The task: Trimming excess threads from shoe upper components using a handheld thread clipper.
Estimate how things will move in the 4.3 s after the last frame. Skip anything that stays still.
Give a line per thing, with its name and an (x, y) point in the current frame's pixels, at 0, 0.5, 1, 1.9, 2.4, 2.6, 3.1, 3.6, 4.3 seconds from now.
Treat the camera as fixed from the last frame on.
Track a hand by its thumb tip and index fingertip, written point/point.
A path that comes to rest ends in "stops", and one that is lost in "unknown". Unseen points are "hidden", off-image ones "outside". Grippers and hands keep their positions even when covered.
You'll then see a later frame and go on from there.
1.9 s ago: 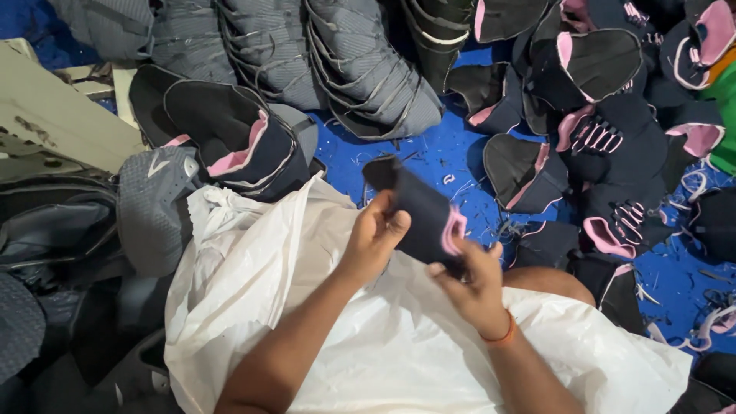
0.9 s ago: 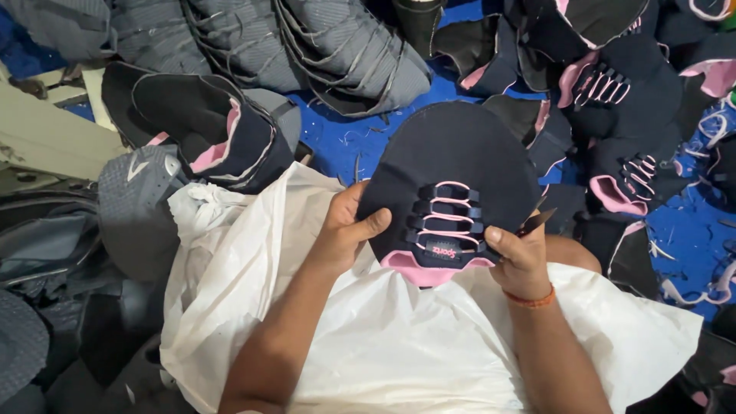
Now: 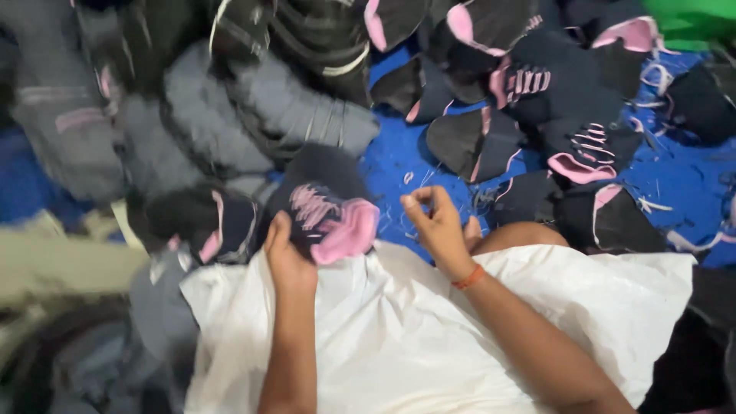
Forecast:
navy shoe upper with pink laces: (412, 90) (412, 90) (412, 90) (443, 76) (389, 182) (379, 214) (382, 240) (415, 226) (418, 220)
red-handled thread clipper: (423, 207) (427, 208) (482, 199) (471, 182) (446, 204) (448, 218) (429, 238) (453, 233) (443, 247)
left hand: (291, 212)/(295, 212) (595, 214)/(578, 184) (491, 145)/(501, 142) (420, 107)/(425, 101) (352, 218)/(362, 194) (292, 243)/(313, 200) (320, 242)/(326, 224) (350, 222)/(360, 222) (349, 222)/(359, 220)
right hand: (409, 201)/(412, 199) (409, 215)/(423, 199) (479, 179)/(467, 176) (462, 166)/(446, 173) (422, 207)/(421, 180) (414, 237)/(424, 198) (422, 253)/(407, 236) (427, 251)/(420, 214) (418, 272)/(408, 229)

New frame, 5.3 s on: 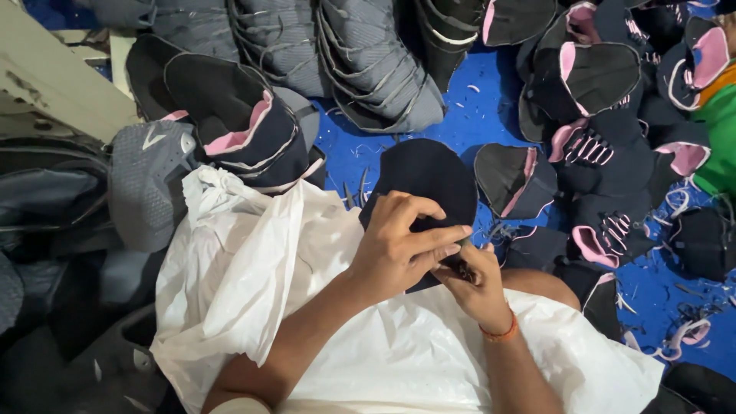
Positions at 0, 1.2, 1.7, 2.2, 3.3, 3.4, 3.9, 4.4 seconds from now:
navy shoe upper with pink laces: (422, 195) (527, 181) (502, 187) (504, 202) (497, 195) (494, 196) (483, 201) (474, 215)
red-handled thread clipper: (462, 269) (576, 233) (543, 242) (538, 260) (505, 273) (506, 273) (529, 266) (540, 270)
left hand: (455, 249)/(466, 232) (368, 185)/(369, 151) (427, 201)/(430, 160) (425, 230)/(428, 173) (446, 235)/(441, 230) (441, 238)/(434, 235) (429, 224)/(420, 216) (431, 266)/(426, 166)
right hand: (435, 272)/(444, 265) (558, 216)/(561, 215) (524, 226)/(522, 222) (487, 262)/(496, 236) (466, 258)/(472, 250) (465, 258)/(471, 257) (479, 259)/(483, 246) (494, 271)/(504, 231)

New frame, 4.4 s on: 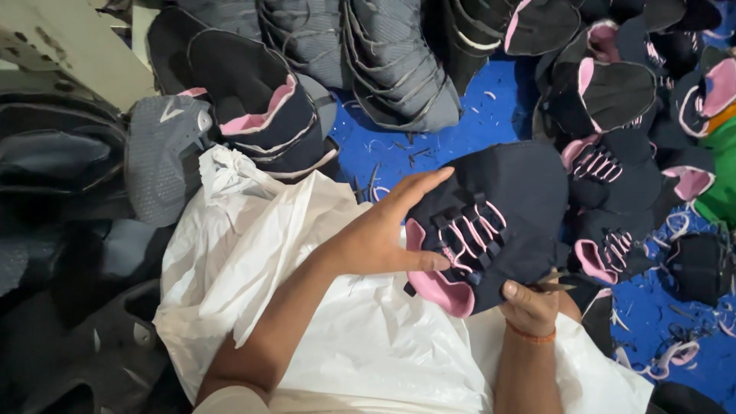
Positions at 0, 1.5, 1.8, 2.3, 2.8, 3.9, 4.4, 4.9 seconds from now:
navy shoe upper with pink laces: (489, 224) (453, 200) (436, 226) (454, 198) (456, 211) (458, 214) (461, 214) (474, 216)
red-handled thread clipper: (547, 284) (490, 257) (487, 258) (503, 253) (517, 250) (516, 256) (524, 253) (535, 254)
left hand: (444, 271)/(449, 171) (429, 193)/(407, 139) (420, 200)/(422, 197) (467, 239)/(461, 226) (457, 251)/(453, 247) (460, 256)/(462, 246) (453, 269)/(455, 266) (469, 257)/(480, 241)
right hand: (501, 281)/(514, 243) (461, 250)/(474, 259) (458, 265)/(461, 264) (487, 240)/(485, 249) (497, 240)/(492, 232) (501, 239)/(492, 232) (511, 235)/(504, 231) (520, 241)/(514, 232)

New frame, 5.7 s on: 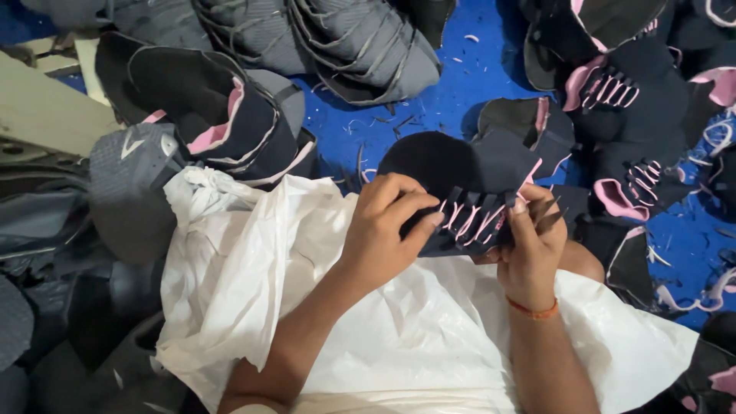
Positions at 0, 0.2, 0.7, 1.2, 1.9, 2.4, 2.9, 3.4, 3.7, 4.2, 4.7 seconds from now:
navy shoe upper with pink laces: (455, 190) (448, 194) (440, 192) (438, 193) (424, 188) (424, 191) (425, 213) (381, 239) (390, 252) (457, 176) (449, 179)
red-handled thread clipper: (543, 216) (535, 221) (527, 222) (518, 223) (505, 223) (500, 224) (489, 241) (446, 257) (447, 271) (508, 226) (502, 238)
left hand: (437, 217)/(432, 205) (433, 219)/(428, 214) (429, 220)/(418, 214) (412, 211)/(398, 197) (449, 233)/(430, 223) (441, 222)/(438, 199) (415, 213)/(375, 139) (397, 191)/(369, 188) (419, 207)/(396, 201) (409, 224)/(412, 186) (421, 230)/(421, 212)
right hand: (520, 204)/(518, 191) (507, 207)/(507, 195) (504, 209)/(500, 198) (491, 211)/(494, 199) (483, 208)/(484, 193) (477, 212)/(479, 198) (473, 225)/(476, 206) (406, 273)/(414, 260) (413, 291)/(412, 267) (479, 217)/(486, 211) (458, 236)/(466, 237)

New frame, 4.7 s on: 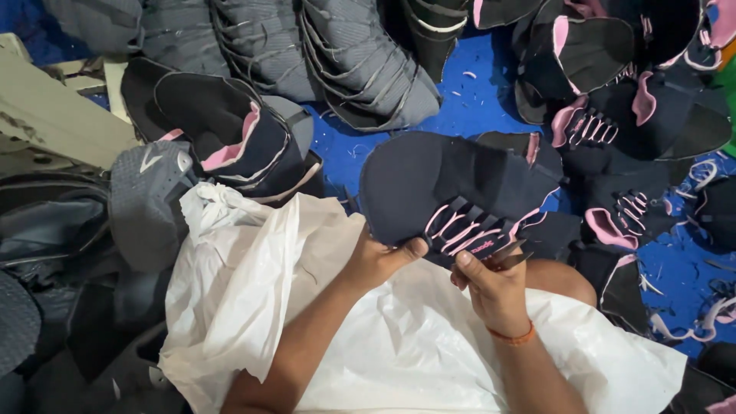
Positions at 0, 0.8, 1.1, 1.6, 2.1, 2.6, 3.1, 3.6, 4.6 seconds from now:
navy shoe upper with pink laces: (455, 198) (440, 240) (445, 252) (440, 269) (428, 245) (434, 260) (435, 259) (432, 268) (431, 262)
red-handled thread clipper: (506, 256) (539, 240) (511, 284) (508, 263) (485, 276) (468, 301) (475, 299) (475, 281) (468, 286)
left hand: (427, 245)/(427, 228) (412, 274)/(403, 226) (423, 277)/(417, 242) (421, 299)/(438, 250) (418, 269)/(419, 248) (420, 288)/(416, 271) (425, 282)/(420, 254) (427, 290)/(426, 260) (428, 272)/(428, 239)
right hand: (463, 253)/(471, 254) (524, 236)/(507, 208) (481, 305)/(485, 261) (472, 265)/(466, 226) (447, 267)/(455, 249) (450, 278)/(457, 266) (449, 277)/(452, 267) (453, 273)/(464, 261) (448, 273)/(462, 265)

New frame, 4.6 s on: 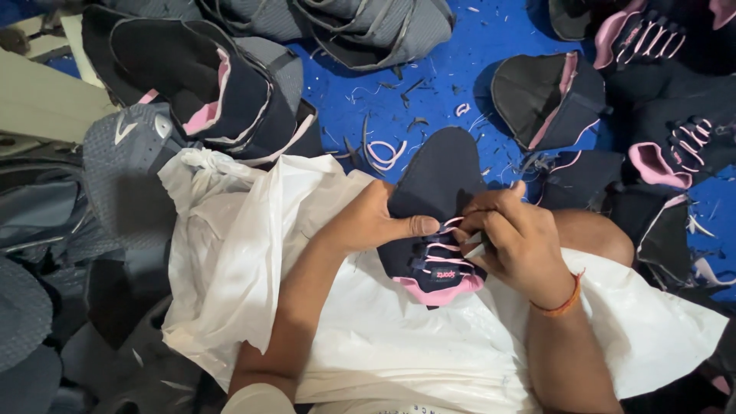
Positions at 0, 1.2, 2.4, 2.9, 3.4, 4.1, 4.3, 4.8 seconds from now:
navy shoe upper with pink laces: (437, 219) (428, 188) (429, 186) (431, 187) (417, 134) (427, 164) (428, 163) (426, 174)
red-handled thread clipper: (478, 245) (477, 234) (478, 233) (529, 195) (503, 209) (499, 217) (497, 216) (489, 216)
left hand: (433, 231)/(435, 191) (419, 205)/(420, 183) (423, 206)/(422, 179) (406, 196)/(411, 176) (404, 179)/(404, 163) (387, 173)/(390, 145) (381, 164)/(383, 141) (390, 160)/(403, 136)
right hand: (456, 230)/(471, 223) (458, 240)/(443, 227) (468, 232)/(462, 212) (493, 201)/(503, 166) (476, 194)/(479, 181) (459, 210)/(483, 208) (464, 209)/(483, 208) (483, 202)/(476, 191)

